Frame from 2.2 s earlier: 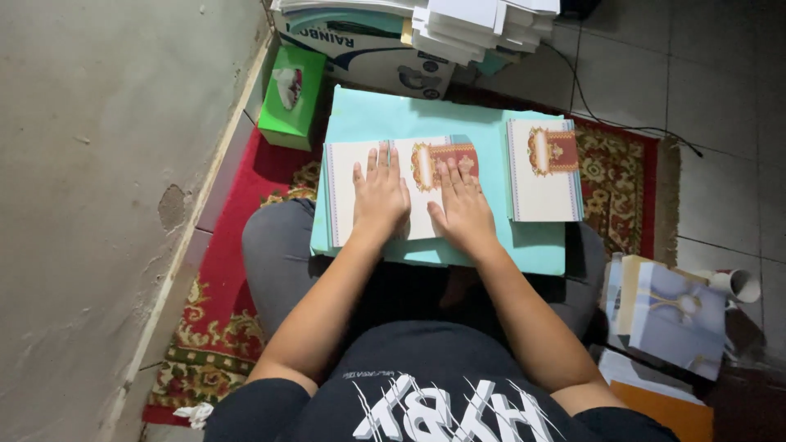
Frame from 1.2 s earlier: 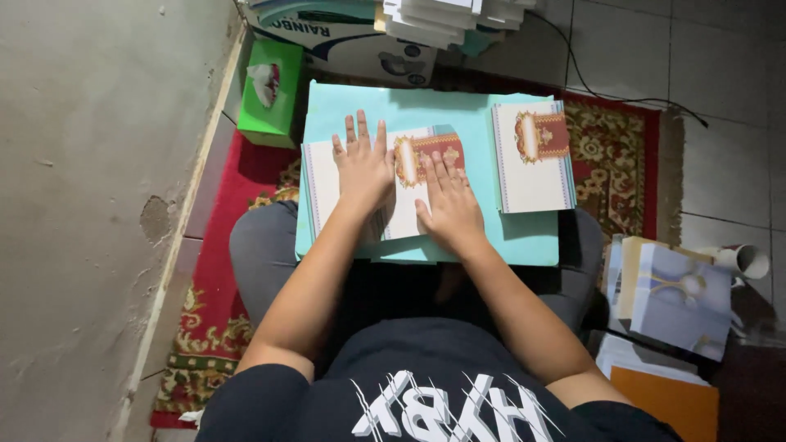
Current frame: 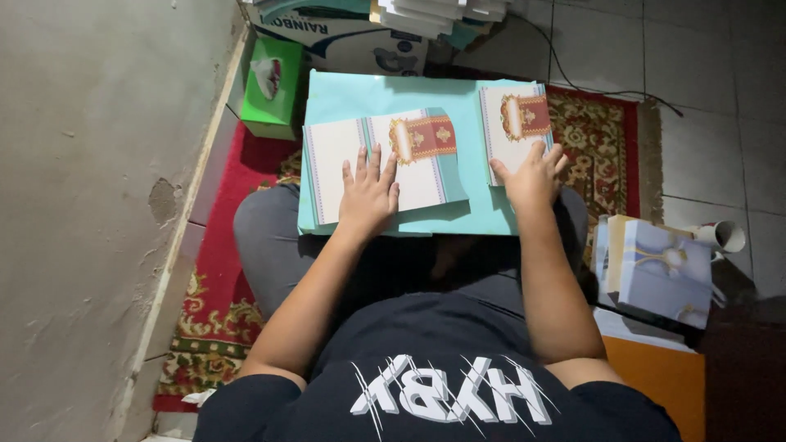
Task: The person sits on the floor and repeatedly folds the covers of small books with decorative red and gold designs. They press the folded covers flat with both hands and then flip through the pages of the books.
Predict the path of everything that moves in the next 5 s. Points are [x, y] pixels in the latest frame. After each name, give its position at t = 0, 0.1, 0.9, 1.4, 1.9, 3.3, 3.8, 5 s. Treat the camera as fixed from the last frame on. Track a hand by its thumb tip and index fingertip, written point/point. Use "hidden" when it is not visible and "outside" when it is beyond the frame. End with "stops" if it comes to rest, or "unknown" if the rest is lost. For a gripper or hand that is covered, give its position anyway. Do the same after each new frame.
cream folded cover with red and gold design: [517, 131] [514, 131] [511, 135] [512, 135] [507, 123] [397, 153] [391, 166] [386, 164]
left hand: [397, 187]/[394, 156] [397, 185]/[395, 156] [399, 187]/[398, 157] [399, 187]/[398, 157] [398, 185]/[397, 157] [341, 175]/[337, 178] [360, 188]/[331, 154] [387, 183]/[363, 153]
right hand: [494, 162]/[536, 148] [490, 164]/[533, 149] [489, 170]/[536, 139] [488, 165]/[543, 127] [506, 154]/[529, 123] [456, 175]/[480, 127] [454, 172]/[473, 136] [423, 179]/[434, 142]

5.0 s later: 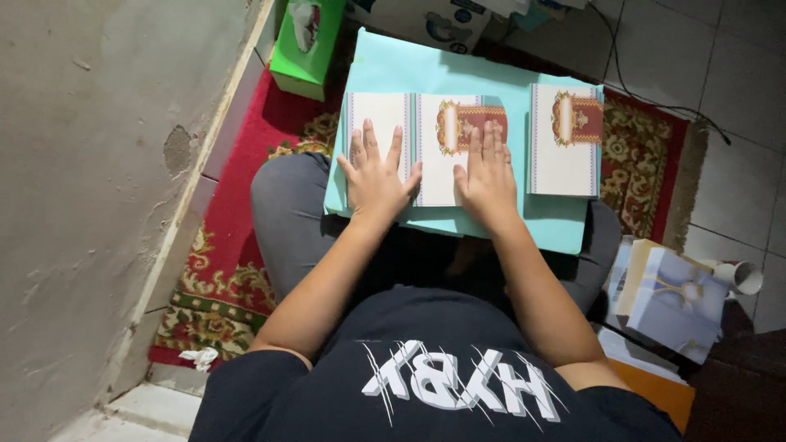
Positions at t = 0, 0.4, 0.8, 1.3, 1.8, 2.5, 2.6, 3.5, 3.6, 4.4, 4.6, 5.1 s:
left hand: [418, 165]/[398, 129] [416, 165]/[398, 131] [414, 158]/[406, 126] [429, 127]/[421, 96] [420, 156]/[425, 122] [421, 154]/[425, 120] [420, 148]/[422, 114] [426, 144]/[431, 112] [425, 145]/[432, 112] [424, 137]/[425, 102] [429, 112]/[423, 83] [432, 138]/[423, 103]
right hand: [455, 168]/[475, 129] [449, 127]/[472, 93] [448, 164]/[466, 125] [448, 166]/[466, 128] [446, 188]/[470, 149] [445, 145]/[466, 110] [443, 160]/[465, 119] [437, 141]/[467, 108] [435, 126]/[467, 93] [444, 165]/[467, 125] [444, 171]/[466, 131] [439, 156]/[465, 118]

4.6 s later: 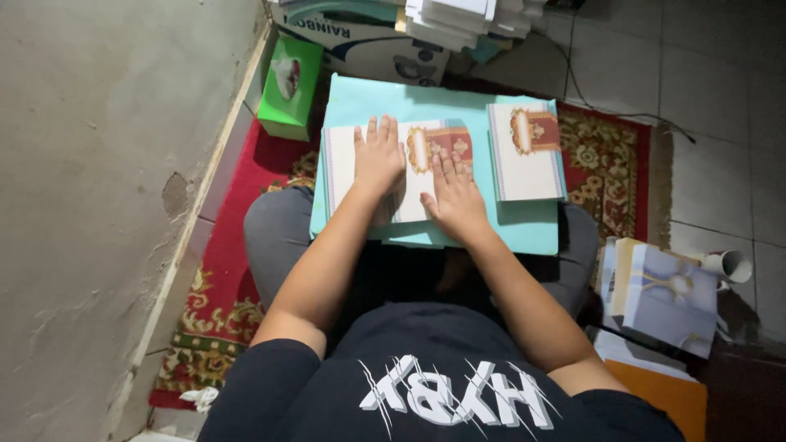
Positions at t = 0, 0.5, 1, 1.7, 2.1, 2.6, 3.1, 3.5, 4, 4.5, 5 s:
cream folded cover with red and gold design: [527, 151] [527, 151] [527, 151] [527, 151] [527, 151] [527, 151] [527, 151] [526, 150] [527, 146] [467, 194] [415, 194]
left hand: [402, 146]/[393, 121] [406, 168]/[395, 138] [406, 155]/[393, 129] [409, 180]/[400, 152] [411, 187]/[403, 157] [412, 149]/[401, 124] [411, 186]/[411, 155] [411, 189]/[412, 158] [411, 189]/[413, 158] [406, 192]/[415, 169] [417, 201]/[425, 178]
right hand: [420, 196]/[436, 158] [415, 183]/[435, 147] [412, 173]/[426, 137] [415, 196]/[429, 159] [412, 161]/[428, 129] [418, 186]/[433, 151] [440, 200]/[443, 175] [508, 181]/[559, 158] [510, 179]/[565, 156] [505, 200]/[505, 192] [433, 208]/[447, 208]

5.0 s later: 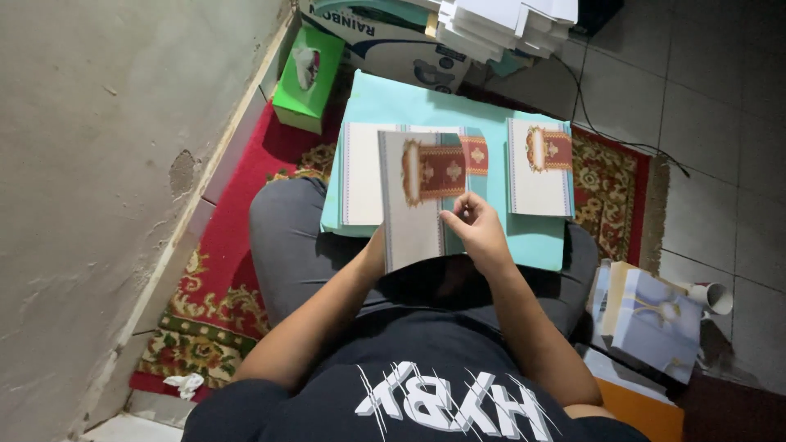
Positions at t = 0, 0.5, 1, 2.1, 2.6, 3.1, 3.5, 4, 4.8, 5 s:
cream folded cover with red and gold design: [425, 199] [430, 171] [414, 184] [413, 178] stops
left hand: [426, 207]/[435, 185] [364, 192]/[351, 149] [410, 204]/[408, 172] [413, 194]/[410, 162] [415, 196]/[416, 163] [417, 193]/[422, 161] [419, 188]/[426, 158] [420, 178]/[425, 150] [421, 167]/[419, 139] [423, 153]/[418, 126]
right hand: [440, 215]/[454, 217] [489, 204]/[492, 195] [473, 202]/[473, 189] [439, 180]/[450, 152] [437, 179]/[456, 150] [441, 201]/[459, 168] [437, 180]/[459, 151] [439, 204]/[462, 170] [437, 194]/[456, 162] [437, 197]/[457, 165]

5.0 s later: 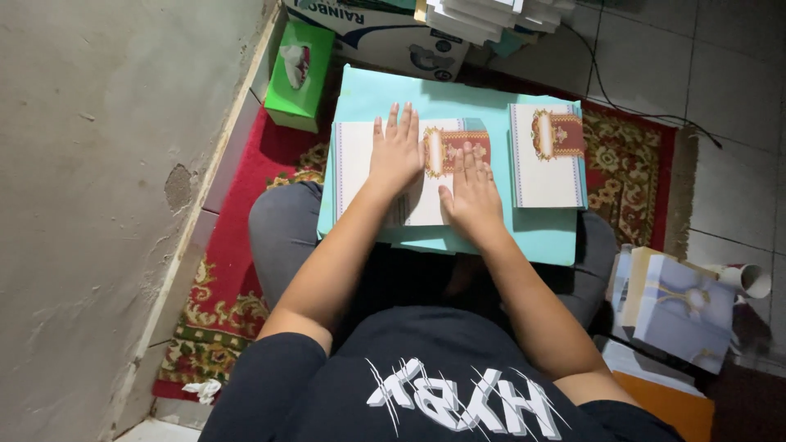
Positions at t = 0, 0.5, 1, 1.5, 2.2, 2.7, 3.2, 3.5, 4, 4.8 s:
left hand: [422, 142]/[415, 113] [420, 186]/[419, 153] [417, 175]/[416, 144] [415, 168]/[412, 136] [414, 164]/[407, 132] [418, 155]/[408, 123] [417, 164]/[413, 135] [423, 150]/[417, 122] [417, 151]/[413, 120] [420, 182]/[421, 149]
right hand: [439, 188]/[459, 152] [434, 175]/[454, 140] [430, 172]/[449, 140] [427, 172]/[447, 138] [438, 196]/[454, 161] [438, 195]/[455, 160] [437, 198]/[454, 162] [433, 190]/[453, 155] [427, 166]/[447, 133] [469, 178]/[478, 153]

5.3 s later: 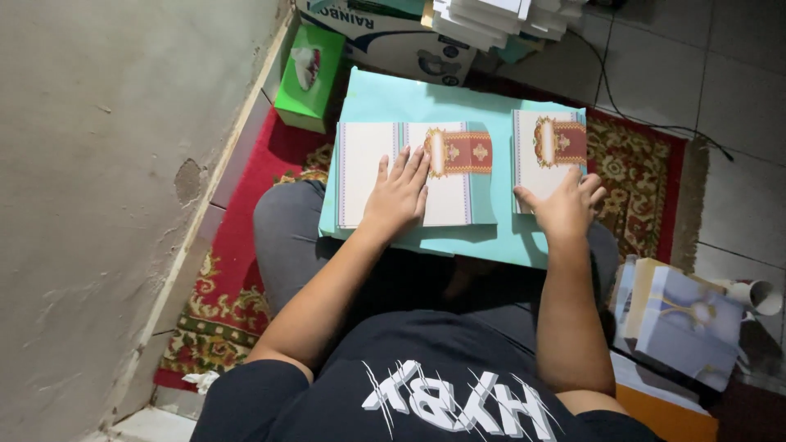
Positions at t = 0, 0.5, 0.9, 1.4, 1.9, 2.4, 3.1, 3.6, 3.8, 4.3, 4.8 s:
cream folded cover with red and gold design: [550, 160] [549, 158] [494, 167] [464, 181] [444, 152] [426, 173] [416, 176] stops
left hand: [426, 190]/[429, 157] [426, 190]/[428, 158] [430, 189]/[435, 160] [437, 186]/[446, 164] [385, 173]/[382, 175] [369, 185]/[341, 147] [401, 182]/[363, 153] [392, 185]/[372, 155] [390, 185]/[372, 156] [390, 180]/[369, 156] [413, 153]/[410, 126]
right hand: [517, 191]/[570, 174] [530, 188]/[600, 148] [501, 185]/[517, 168] [438, 203]/[470, 158] [486, 185]/[518, 166] [477, 188]/[512, 153] [425, 208]/[437, 177] [402, 190]/[399, 157] [400, 178]/[399, 146] [434, 180]/[452, 149] [434, 183]/[451, 151]

